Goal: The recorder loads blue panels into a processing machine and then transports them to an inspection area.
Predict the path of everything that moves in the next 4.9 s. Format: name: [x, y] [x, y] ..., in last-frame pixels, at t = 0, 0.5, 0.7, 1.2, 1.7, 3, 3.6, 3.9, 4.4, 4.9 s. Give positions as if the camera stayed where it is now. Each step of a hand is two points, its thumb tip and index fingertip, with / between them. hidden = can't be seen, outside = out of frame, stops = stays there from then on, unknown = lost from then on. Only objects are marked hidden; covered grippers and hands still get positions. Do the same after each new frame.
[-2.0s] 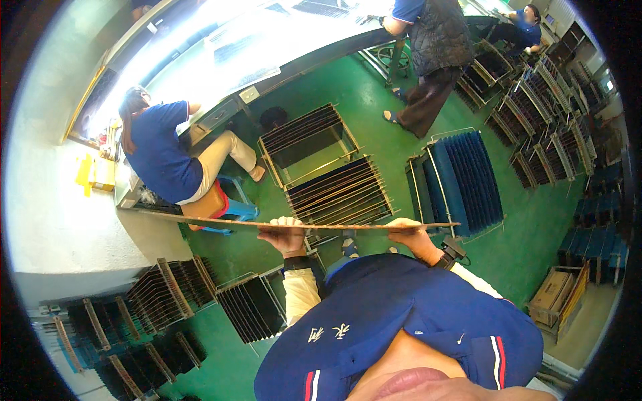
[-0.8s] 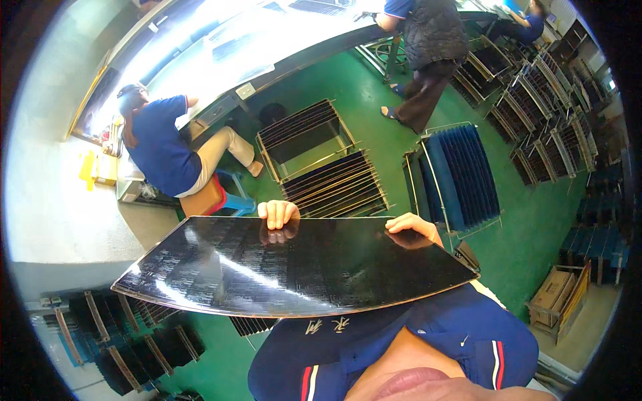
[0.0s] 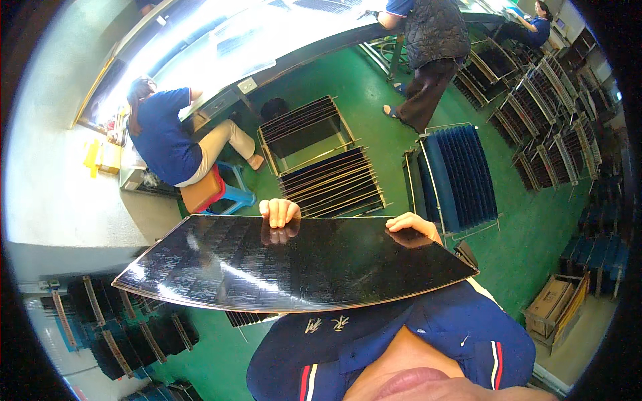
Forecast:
glossy black circuit panel: [301, 261] [306, 264] [307, 266] [310, 265] [310, 265] [313, 272] [311, 273] [314, 278] stops
left hand: [277, 228]/[264, 216] [274, 241]/[268, 217] [273, 243]/[269, 218] [283, 234]/[270, 218] [284, 230]/[269, 217] [282, 237]/[267, 223] unknown
right hand: [396, 239]/[395, 231] [400, 242]/[399, 233] [399, 241]/[399, 232] [400, 240]/[400, 233] [401, 241]/[401, 233] [403, 245]/[402, 236] stops

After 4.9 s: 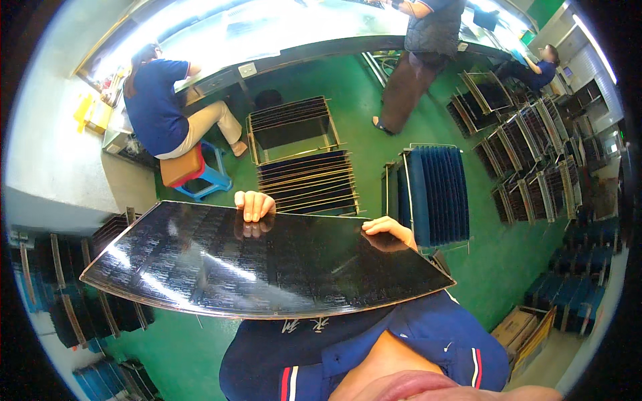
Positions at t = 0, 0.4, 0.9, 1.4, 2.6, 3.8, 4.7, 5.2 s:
glossy black circuit panel: [273, 264] [271, 264] [272, 264] [271, 263] [295, 269] [279, 274] [275, 262] [275, 262]

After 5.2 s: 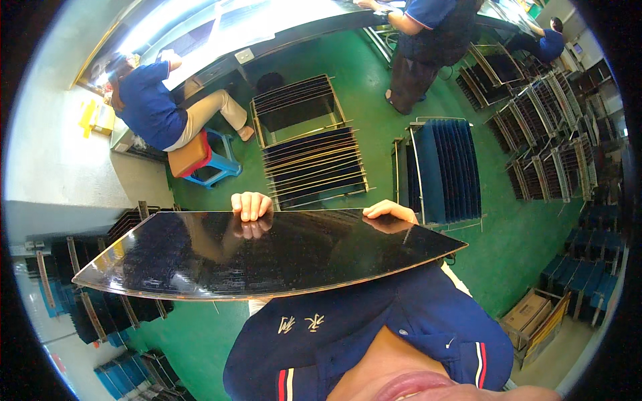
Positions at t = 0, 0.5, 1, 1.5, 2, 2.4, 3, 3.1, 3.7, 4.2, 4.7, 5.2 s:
glossy black circuit panel: [278, 254] [277, 253] [278, 252] [275, 264] [289, 206] [327, 173] [300, 293] [284, 301] [253, 329] [231, 305] [250, 278] [281, 298]
left hand: [243, 230]/[237, 210] [241, 226]/[237, 211] [244, 220]/[237, 209] [239, 228]/[234, 214] [245, 214]/[257, 197] [288, 234]/[303, 220] [268, 290]/[268, 292] [257, 298]/[251, 299] [222, 331]/[217, 332] [217, 349]/[208, 338] [218, 308]/[215, 304] [272, 345]/[275, 349]
right hand: [368, 222]/[371, 214] [369, 223]/[372, 215] [370, 223]/[372, 214] [373, 227]/[374, 218] [396, 220]/[397, 213] [434, 218]/[438, 205] [374, 245]/[372, 239] [353, 244]/[350, 239] [281, 262]/[274, 259] [270, 244]/[262, 240] [290, 202]/[283, 198] [288, 216]/[281, 218]

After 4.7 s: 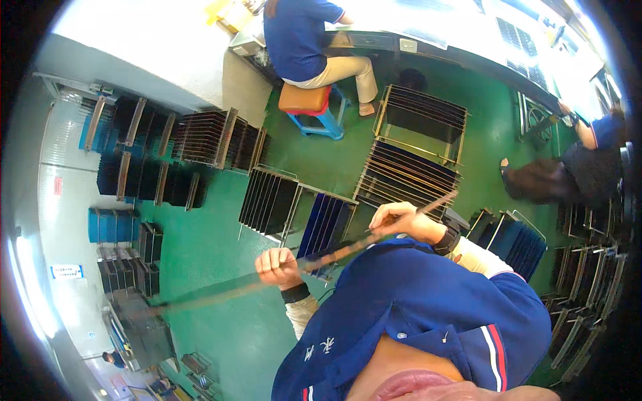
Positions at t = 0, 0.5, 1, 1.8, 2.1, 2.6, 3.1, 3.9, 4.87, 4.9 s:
glossy black circuit panel: [306, 266] [319, 298] [316, 307] [324, 277] [320, 284] [332, 278] [339, 274] [345, 268] [352, 257] [352, 257]
left hand: [259, 266]/[259, 262] [282, 323]/[283, 328] [269, 332]/[271, 336] [262, 286]/[256, 286] [264, 303]/[260, 300] [282, 294]/[272, 297] [281, 290]/[280, 288] [291, 281]/[284, 288] [288, 288]/[289, 291] [287, 290]/[289, 291]
right hand: [381, 230]/[378, 222] [371, 239]/[365, 236] [356, 256]/[349, 252] [380, 245]/[377, 238] [378, 243]/[374, 238] [387, 235]/[383, 230] [397, 232]/[392, 224] [401, 225]/[396, 220] [396, 223]/[390, 218] [396, 223]/[389, 218]

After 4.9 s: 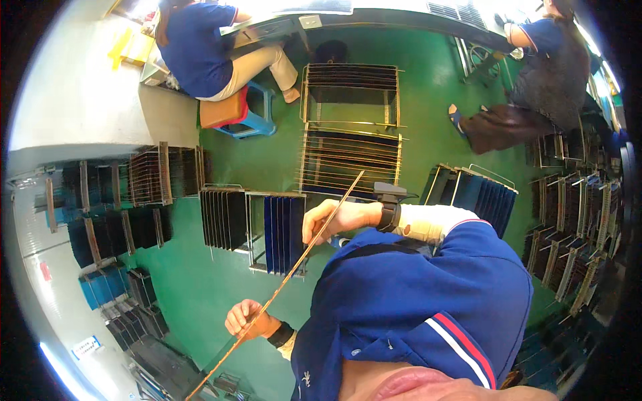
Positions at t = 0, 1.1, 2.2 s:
glossy black circuit panel: [280, 291] [289, 327] [288, 331]
left hand: [233, 334]/[236, 333] [274, 339]/[278, 340] [314, 358]/[315, 356]
right hand: [317, 242]/[310, 239] [278, 256]/[271, 257] [245, 314]/[253, 319]

